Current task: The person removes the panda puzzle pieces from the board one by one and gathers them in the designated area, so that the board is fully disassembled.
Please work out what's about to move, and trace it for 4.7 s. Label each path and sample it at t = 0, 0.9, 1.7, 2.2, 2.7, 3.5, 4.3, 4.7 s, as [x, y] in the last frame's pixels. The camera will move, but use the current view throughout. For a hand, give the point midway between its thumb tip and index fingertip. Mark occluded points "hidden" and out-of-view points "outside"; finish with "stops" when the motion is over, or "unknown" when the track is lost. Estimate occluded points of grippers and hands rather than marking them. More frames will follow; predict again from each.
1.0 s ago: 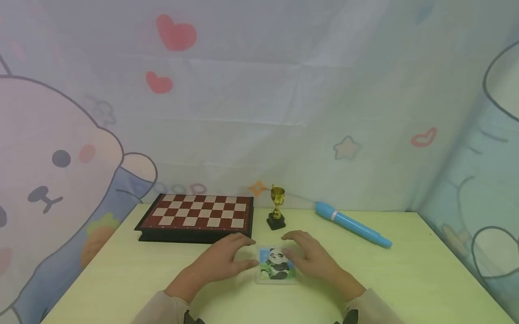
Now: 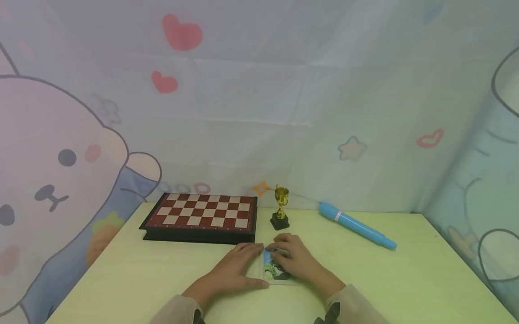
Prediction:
blue sky corner puzzle piece: [267, 255] [269, 253] [269, 255] [272, 259] [275, 251] [312, 248] stops
right hand: [268, 246] [265, 245] [267, 247] [265, 256] [272, 246] [306, 240] [268, 250] [269, 250]

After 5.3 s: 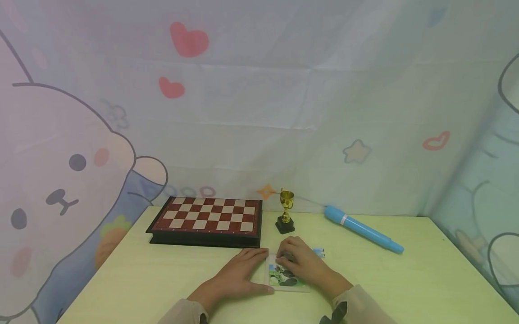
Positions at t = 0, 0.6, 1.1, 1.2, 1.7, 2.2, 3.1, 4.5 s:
panda head puzzle piece: [285, 257] [285, 257] [284, 256] [284, 256] [284, 255] [284, 255] [286, 252] [329, 252]
right hand: [274, 254] [275, 253] [278, 248] [278, 248] [278, 249] [278, 251] [283, 247] [322, 244]

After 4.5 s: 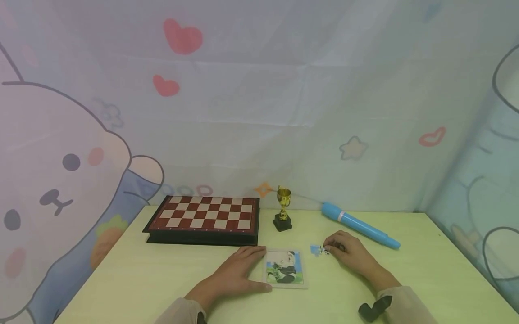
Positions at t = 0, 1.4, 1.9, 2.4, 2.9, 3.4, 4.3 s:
right hand: [320, 241] [286, 244] [287, 248] stops

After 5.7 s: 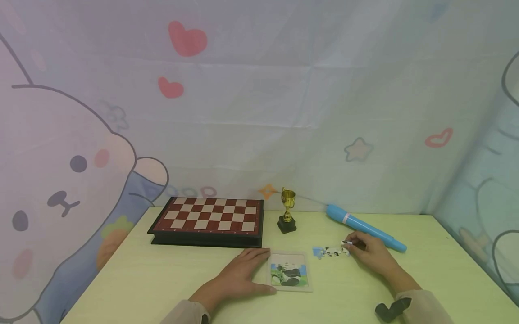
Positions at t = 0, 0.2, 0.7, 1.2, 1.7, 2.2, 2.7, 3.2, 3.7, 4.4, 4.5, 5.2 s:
right hand: [337, 239] [338, 240] [337, 242] [337, 242] [336, 242] [337, 242] [325, 232] [278, 252] [273, 255] [272, 262] stops

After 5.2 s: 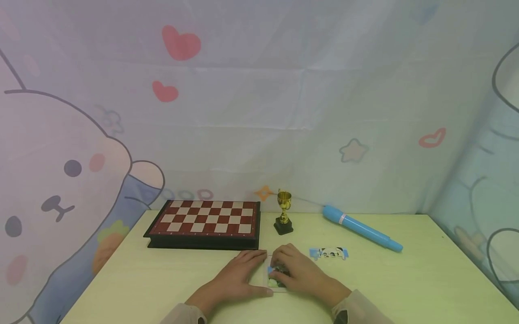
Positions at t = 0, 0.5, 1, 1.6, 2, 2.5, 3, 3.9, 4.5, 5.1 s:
blue and green edge puzzle piece: [272, 270] [272, 270] [272, 270] [272, 270] [275, 267] [281, 265] [299, 261] [318, 265] stops
right hand: [268, 263] [270, 264] [268, 263] [268, 263] [270, 262] [277, 260] [291, 257] [312, 259] stops

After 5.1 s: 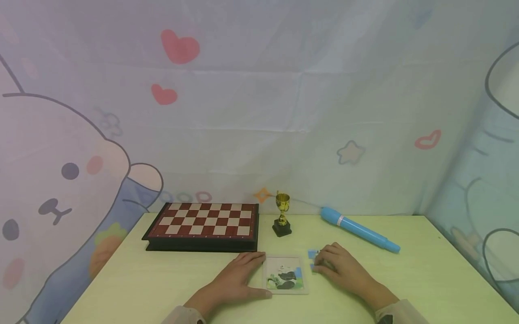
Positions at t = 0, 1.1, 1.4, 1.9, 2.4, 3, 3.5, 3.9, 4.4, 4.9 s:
panda chin puzzle piece: [284, 272] [284, 272] [284, 272] [283, 269] [283, 269] [284, 268] [283, 267] [283, 267] [285, 264] [291, 260]
right hand: [309, 261] [288, 260] [277, 258] [278, 262] [278, 263] [278, 262] [277, 261] [276, 261] [278, 257] [283, 254]

